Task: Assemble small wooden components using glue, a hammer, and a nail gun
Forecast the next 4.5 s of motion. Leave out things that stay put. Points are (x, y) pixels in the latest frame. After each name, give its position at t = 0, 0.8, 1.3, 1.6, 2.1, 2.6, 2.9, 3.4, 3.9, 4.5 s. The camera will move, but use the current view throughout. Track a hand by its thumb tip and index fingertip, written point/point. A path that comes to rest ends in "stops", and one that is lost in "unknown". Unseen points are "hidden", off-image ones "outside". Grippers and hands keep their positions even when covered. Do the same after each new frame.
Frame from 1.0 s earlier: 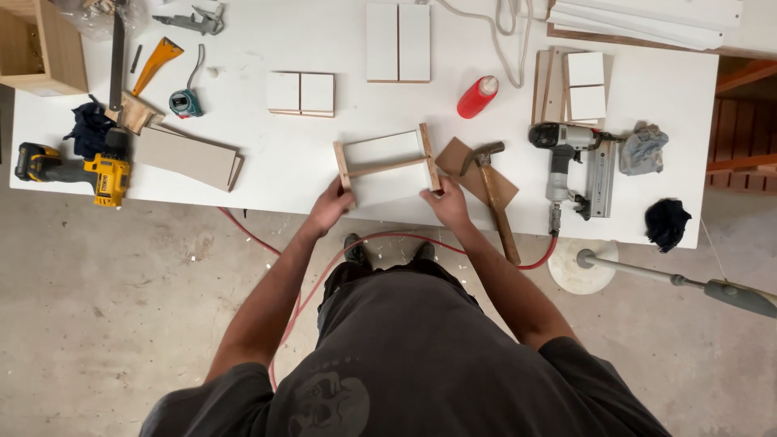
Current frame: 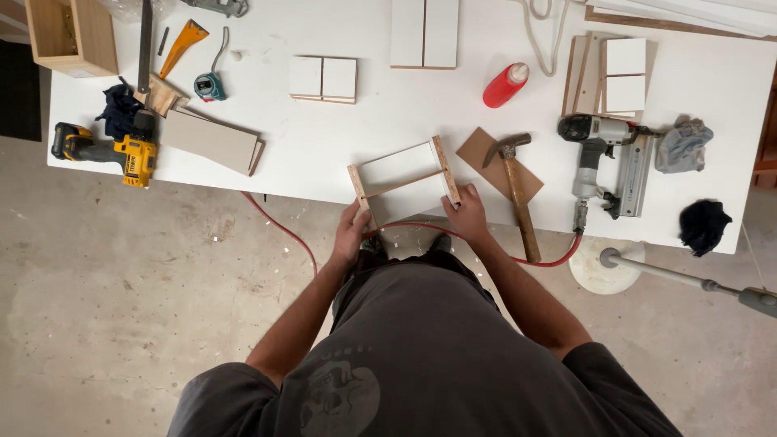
small white wooden box frame: (404, 186) (398, 134) (396, 132) (395, 131) (395, 133) (397, 141) (400, 175) (399, 183) (396, 156) (391, 162)
left hand: (367, 206)/(360, 197) (354, 151)/(345, 134) (352, 155)/(350, 142) (352, 155)/(348, 143) (354, 146)/(355, 142) (358, 163)/(343, 128) (369, 202)/(352, 198) (362, 155)/(350, 162) (360, 151)/(347, 135) (379, 113)/(368, 109)
right hand: (444, 197)/(451, 190) (440, 140)/(449, 126) (440, 147)/(439, 135) (440, 148)/(441, 135) (439, 140)/(436, 140) (445, 158)/(447, 119) (432, 204)/(449, 186) (431, 168)/(448, 160) (434, 184)/(445, 159) (430, 191)/(432, 184)

